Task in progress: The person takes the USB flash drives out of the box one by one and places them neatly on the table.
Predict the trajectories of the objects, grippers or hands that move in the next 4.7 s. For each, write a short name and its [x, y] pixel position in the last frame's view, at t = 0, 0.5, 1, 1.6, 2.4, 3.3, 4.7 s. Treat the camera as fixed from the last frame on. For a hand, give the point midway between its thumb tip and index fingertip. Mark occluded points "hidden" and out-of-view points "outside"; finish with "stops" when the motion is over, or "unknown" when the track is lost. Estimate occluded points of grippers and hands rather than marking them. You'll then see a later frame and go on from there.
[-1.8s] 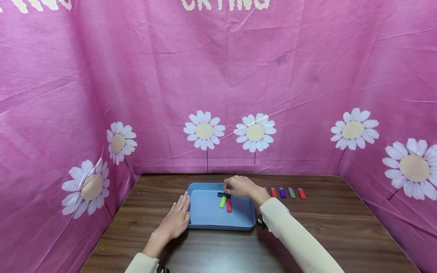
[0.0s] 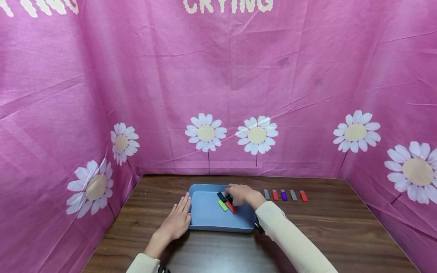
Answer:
black USB flash drive with silver band: [229, 197] [231, 199] [231, 199] [232, 199] [240, 198] [261, 199] [270, 213]
right hand: [233, 202] [234, 204] [234, 204] [235, 204] [242, 202] [264, 202] [274, 216]

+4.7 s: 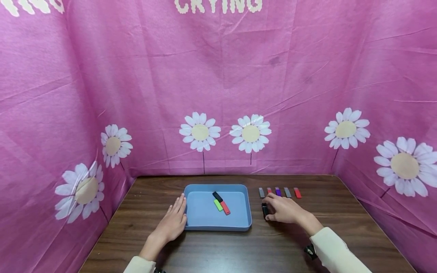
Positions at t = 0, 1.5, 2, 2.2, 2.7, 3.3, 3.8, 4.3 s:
right hand: [269, 213] [269, 212] [265, 206] [259, 204] [245, 197] [231, 196] [224, 194] [223, 199]

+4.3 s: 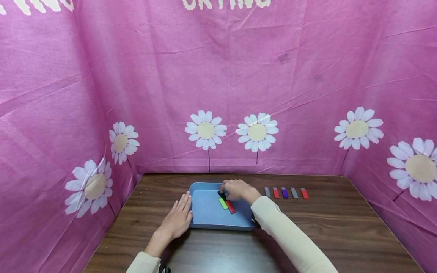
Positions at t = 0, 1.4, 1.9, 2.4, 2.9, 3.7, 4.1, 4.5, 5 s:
black USB flash drive: [223, 196] [221, 196] [221, 195] [221, 196] [223, 196] [226, 194] [229, 194] [234, 195] [240, 195]
right hand: [228, 198] [224, 199] [223, 199] [224, 200] [225, 201] [227, 198] [230, 198] [235, 198] [242, 199]

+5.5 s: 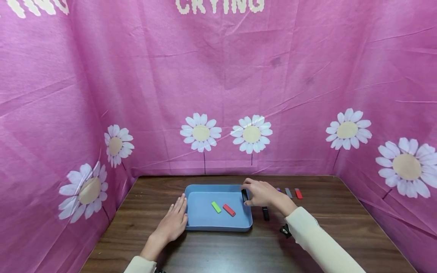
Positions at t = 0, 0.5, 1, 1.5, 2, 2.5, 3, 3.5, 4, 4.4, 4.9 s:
black USB flash drive: [244, 196] [253, 197] [263, 199] [270, 200] [274, 204] [275, 208] [276, 211] [276, 213] stops
right hand: [247, 199] [256, 200] [265, 202] [273, 203] [277, 206] [278, 210] [279, 215] [280, 216] [279, 216] [277, 211] [270, 206]

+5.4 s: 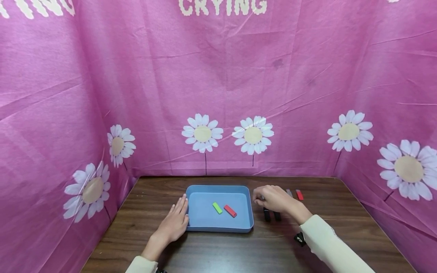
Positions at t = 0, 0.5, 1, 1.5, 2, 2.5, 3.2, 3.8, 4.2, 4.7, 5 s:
red USB flash drive: [231, 211] [231, 211] [231, 211] [230, 211] [229, 209] [225, 205] [224, 203] [224, 202] [226, 201] [232, 201] [236, 201]
right hand: [261, 204] [247, 201] [237, 207] [234, 214] [232, 215] [228, 211] [227, 210] [226, 210] [228, 208] [234, 207] [239, 207]

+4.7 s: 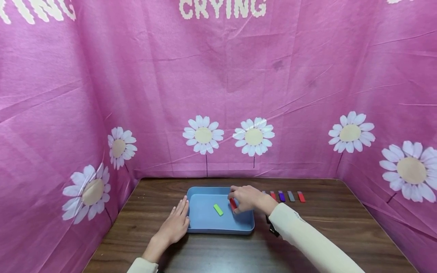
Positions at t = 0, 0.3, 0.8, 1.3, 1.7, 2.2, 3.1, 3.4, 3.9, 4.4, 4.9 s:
red USB flash drive: [233, 203] [237, 203] [247, 202] [257, 202] [266, 203] [276, 206] [287, 213] [288, 214] stops
right hand: [235, 209] [240, 209] [250, 207] [261, 206] [269, 205] [280, 208] [291, 216] [291, 219] [292, 219] [289, 213] [270, 206]

